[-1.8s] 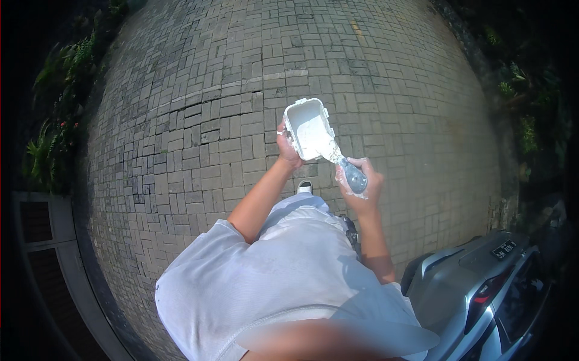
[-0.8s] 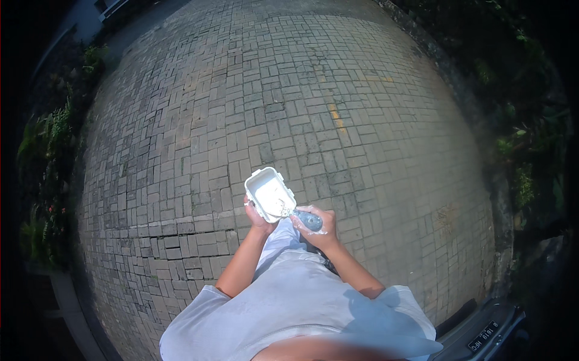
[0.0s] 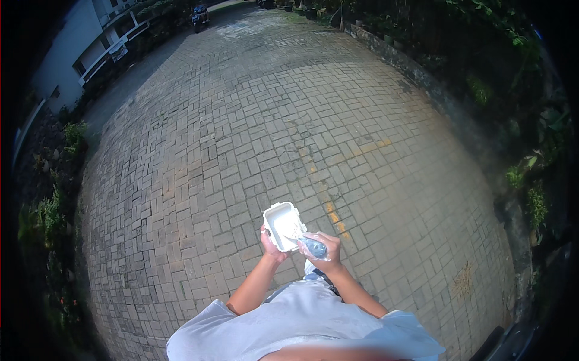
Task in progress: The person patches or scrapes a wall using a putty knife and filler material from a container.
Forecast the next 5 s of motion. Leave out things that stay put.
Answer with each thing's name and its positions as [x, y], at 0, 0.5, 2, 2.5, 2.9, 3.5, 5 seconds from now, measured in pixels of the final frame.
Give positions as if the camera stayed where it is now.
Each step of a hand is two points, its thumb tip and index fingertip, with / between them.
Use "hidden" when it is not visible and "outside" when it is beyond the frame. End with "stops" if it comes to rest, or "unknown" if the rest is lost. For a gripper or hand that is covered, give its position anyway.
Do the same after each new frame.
white plastic filler container: [284, 227] [283, 140] [244, 54] [232, 46] [228, 38] [231, 31] [242, 16]
putty knife with blue-grey handle: [306, 243] [304, 129] [250, 41] [238, 34] [234, 28] [234, 22] [243, 9]
left hand: [264, 224]/[284, 213] [267, 136]/[284, 129] [236, 55]/[243, 52] [225, 47]/[231, 45] [223, 39]/[228, 37] [226, 31]/[232, 30] [239, 15]/[243, 15]
right hand: [298, 249]/[302, 239] [300, 130]/[302, 124] [249, 41]/[250, 41] [236, 35]/[236, 35] [233, 28]/[233, 28] [233, 23]/[233, 23] [243, 10]/[243, 9]

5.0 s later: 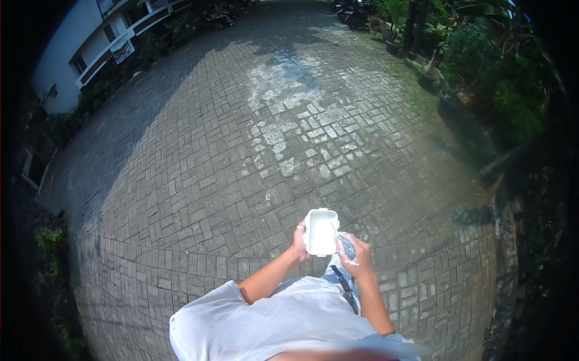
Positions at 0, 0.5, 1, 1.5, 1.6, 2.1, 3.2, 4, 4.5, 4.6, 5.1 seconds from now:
white plastic filler container: [321, 232] [342, 155] [368, 106] [365, 75] [362, 70] [360, 54] [339, 28] [337, 17] [327, 15] stops
putty knife with blue-grey handle: [343, 241] [365, 153] [386, 103] [380, 70] [377, 65] [371, 48] [348, 22] [340, 13] [333, 9] stops
left hand: [307, 220]/[327, 219] [328, 150]/[342, 145] [356, 100]/[368, 101] [356, 72]/[365, 73] [354, 66]/[361, 68] [353, 52]/[359, 51] [334, 27]/[339, 27] [332, 16]/[337, 17] [323, 14]/[326, 15] unknown
right hand: [339, 245]/[342, 235] [364, 159]/[362, 150] [387, 108]/[386, 102] [381, 72]/[379, 69] [378, 67]/[376, 64] [372, 49]/[369, 47] [349, 22]/[347, 21] [340, 14]/[339, 13] [333, 9]/[333, 9] stops

